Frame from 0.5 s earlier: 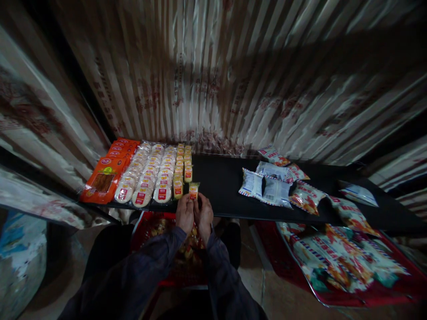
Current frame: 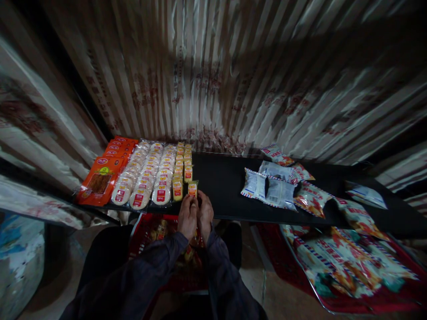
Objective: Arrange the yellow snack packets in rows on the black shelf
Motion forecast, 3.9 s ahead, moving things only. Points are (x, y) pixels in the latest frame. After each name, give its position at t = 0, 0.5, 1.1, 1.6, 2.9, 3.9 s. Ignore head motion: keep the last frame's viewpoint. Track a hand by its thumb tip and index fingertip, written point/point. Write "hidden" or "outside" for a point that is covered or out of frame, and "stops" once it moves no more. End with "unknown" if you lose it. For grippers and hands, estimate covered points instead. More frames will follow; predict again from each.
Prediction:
small yellow snack packet: (192, 189) (191, 186) (189, 183) (189, 182) (189, 174) (189, 180)
left hand: (193, 205)/(194, 197) (195, 204)/(196, 195) (194, 198)/(195, 190) (194, 196)/(195, 188) (186, 198)/(186, 182) (188, 197)/(190, 183)
right hand: (195, 198)/(196, 192) (196, 196)/(196, 188) (194, 192)/(193, 183) (194, 192)/(192, 184) (191, 174)/(192, 170) (196, 163)/(194, 160)

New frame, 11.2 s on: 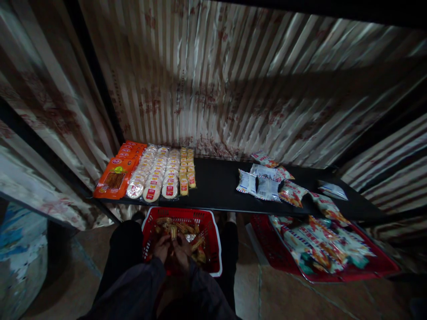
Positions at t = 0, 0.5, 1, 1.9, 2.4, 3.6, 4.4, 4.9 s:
small yellow snack packet: hidden (178, 231) (185, 222) (199, 197) (197, 188) (193, 184) (192, 181) (192, 180)

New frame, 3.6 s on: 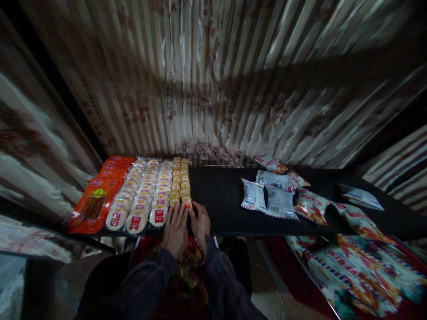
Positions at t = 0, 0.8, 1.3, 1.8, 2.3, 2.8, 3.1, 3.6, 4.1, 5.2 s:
left hand: (181, 226)/(187, 208) (186, 224)/(190, 207) (188, 224)/(194, 209) stops
right hand: (191, 208)/(190, 203) (195, 192)/(192, 188) (193, 196)/(193, 190) (196, 192)/(195, 187) (194, 184)/(191, 180) (190, 183)/(189, 180) (191, 184)/(189, 180) (196, 182)/(193, 180) (196, 169)/(192, 169) (200, 175)/(196, 175)

